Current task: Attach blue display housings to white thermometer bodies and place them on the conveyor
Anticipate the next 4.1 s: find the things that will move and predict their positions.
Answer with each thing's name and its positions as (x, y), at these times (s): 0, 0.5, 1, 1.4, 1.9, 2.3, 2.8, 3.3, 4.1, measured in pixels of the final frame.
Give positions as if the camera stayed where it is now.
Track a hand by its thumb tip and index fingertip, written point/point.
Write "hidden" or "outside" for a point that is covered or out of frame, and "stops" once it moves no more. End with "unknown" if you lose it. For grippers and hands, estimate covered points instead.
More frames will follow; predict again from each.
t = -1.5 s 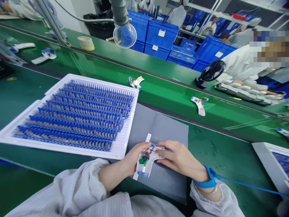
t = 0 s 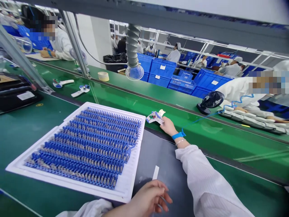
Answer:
white thermometer body with blue display: (154, 118) (179, 198) (181, 162) (179, 166) stops
white thermometer body with blue display: (158, 115) (149, 193) outside outside outside outside outside outside outside
left hand: (164, 190)/(166, 189) (155, 177)/(154, 165) (167, 204)/(159, 167) outside/(169, 183) outside/(173, 206) (160, 216)/(169, 198) outside/(170, 202) (166, 203)/(169, 194) outside/(164, 183)
right hand: (158, 122)/(160, 121) (171, 204)/(167, 180) (187, 175)/(188, 160) (172, 208)/(164, 197) outside outside/(166, 215) (177, 205)/(169, 200) (172, 201)/(172, 201) (170, 212)/(165, 207)

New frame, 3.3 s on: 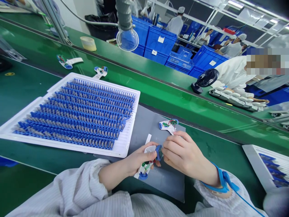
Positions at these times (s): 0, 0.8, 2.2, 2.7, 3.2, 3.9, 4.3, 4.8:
white thermometer body with blue display: (169, 126) (169, 126) (169, 126) (169, 126) (169, 126) (169, 126) (154, 152) (155, 149)
white thermometer body with blue display: (149, 160) (153, 153) (156, 148) (155, 155) (154, 158) (227, 150) (227, 150) hidden
left hand: (158, 152)/(160, 149) (159, 164)/(157, 142) (159, 152)/(155, 139) (155, 141)/(151, 140) (157, 143)/(153, 142) (154, 144)/(154, 143) (147, 136)/(155, 136) (160, 160)/(158, 141)
right hand: (163, 151)/(162, 152) (161, 158)/(156, 155) (170, 147)/(167, 140) (171, 155)/(168, 146) (164, 162)/(159, 157) (177, 139)/(180, 131) (167, 151)/(162, 140) (159, 166)/(154, 153)

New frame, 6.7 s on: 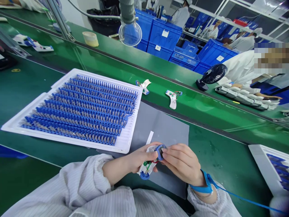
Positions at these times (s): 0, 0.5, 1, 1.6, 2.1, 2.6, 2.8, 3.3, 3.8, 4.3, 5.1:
white thermometer body with blue display: (151, 160) (151, 160) (152, 163) (151, 157) (155, 152) (156, 152) (157, 152) (267, 155) (267, 155) (267, 155) hidden
white thermometer body with blue display: (173, 98) (173, 98) (173, 98) (173, 98) (173, 98) (173, 98) (173, 98) (173, 98) (211, 88) (200, 93) (204, 94)
white thermometer body with blue display: (144, 86) (144, 86) (144, 86) (144, 86) (144, 86) (144, 86) (144, 86) (144, 86) (144, 86) (176, 96) (154, 136)
left hand: (158, 153)/(165, 148) (159, 155)/(165, 150) (162, 163)/(167, 155) (152, 143)/(162, 144) (162, 163)/(162, 143) (161, 162)/(163, 149) (161, 163)/(164, 149) (164, 170)/(167, 157) (162, 165)/(165, 155) (164, 172)/(168, 160) (165, 172)/(168, 159)
right hand: (164, 159)/(162, 157) (163, 161)/(163, 156) (168, 154)/(167, 147) (169, 157)/(164, 157) (163, 157)/(158, 155) (163, 159)/(157, 157) (162, 162)/(155, 158) (216, 130)/(215, 129) (189, 107)/(190, 106) (179, 110)/(179, 111) (177, 112)/(179, 114)

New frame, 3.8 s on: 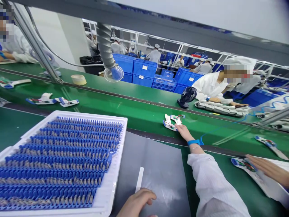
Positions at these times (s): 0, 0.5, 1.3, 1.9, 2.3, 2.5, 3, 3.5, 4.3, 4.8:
white thermometer body with blue display: (177, 120) (164, 128) (156, 133) (129, 212) outside outside outside outside outside outside
white thermometer body with blue display: (169, 124) (154, 126) (126, 190) stops
left hand: outside/(157, 201) outside/(160, 209) outside/(162, 206) (141, 191)/(148, 176) outside/(141, 171) outside/(156, 198) outside/(152, 197) outside/(155, 188) outside/(156, 207) outside/(153, 200)
right hand: (175, 127)/(175, 125) (165, 134)/(166, 134) (162, 138)/(165, 139) (157, 197)/(148, 170) outside/(138, 206) outside outside outside/(143, 216) (149, 212)/(142, 209) (155, 215)/outside

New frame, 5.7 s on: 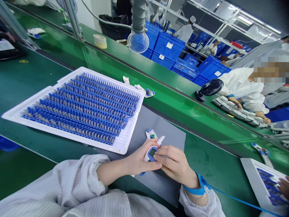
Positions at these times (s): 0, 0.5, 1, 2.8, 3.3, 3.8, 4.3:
white thermometer body with blue display: (152, 153) (153, 153) (187, 152) hidden hidden hidden hidden
white thermometer body with blue display: (145, 92) (145, 92) (145, 92) (143, 135) (145, 164) (144, 157) (146, 159)
left hand: (161, 167)/(160, 149) (160, 166)/(161, 149) (163, 174)/(163, 148) (154, 149)/(144, 123) (150, 180)/(168, 161) (155, 162)/(161, 151) (159, 171)/(162, 159)
right hand: (158, 161)/(154, 159) (158, 161)/(155, 159) (190, 148)/(188, 148) (154, 142)/(149, 130) (162, 177)/(153, 158) (160, 163)/(154, 156) (164, 158)/(162, 156)

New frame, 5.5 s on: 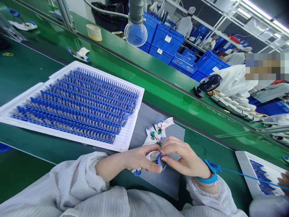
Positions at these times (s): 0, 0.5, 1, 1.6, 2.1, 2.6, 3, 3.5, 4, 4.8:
white thermometer body with blue display: (150, 162) (151, 158) (155, 152) (152, 149) (154, 152) (197, 156) (231, 166) stops
white thermometer body with blue display: (163, 127) (163, 127) (163, 127) (163, 127) (163, 127) (163, 127) (163, 128) (156, 170) (148, 163) (149, 162)
left hand: (163, 172)/(163, 158) (161, 161)/(162, 149) (161, 161)/(161, 145) (163, 165)/(161, 139) (159, 163)/(163, 144) (166, 174)/(167, 156) (159, 149)/(159, 141) (159, 180)/(172, 155) (154, 171)/(164, 148) (163, 171)/(164, 153)
right hand: (164, 157)/(161, 156) (170, 158)/(168, 158) (164, 155)/(162, 155) (162, 157)/(157, 155) (159, 159)/(155, 158) (201, 149)/(200, 150) (158, 123)/(160, 117) (165, 172)/(155, 162) (162, 161)/(162, 163) (163, 152)/(163, 154)

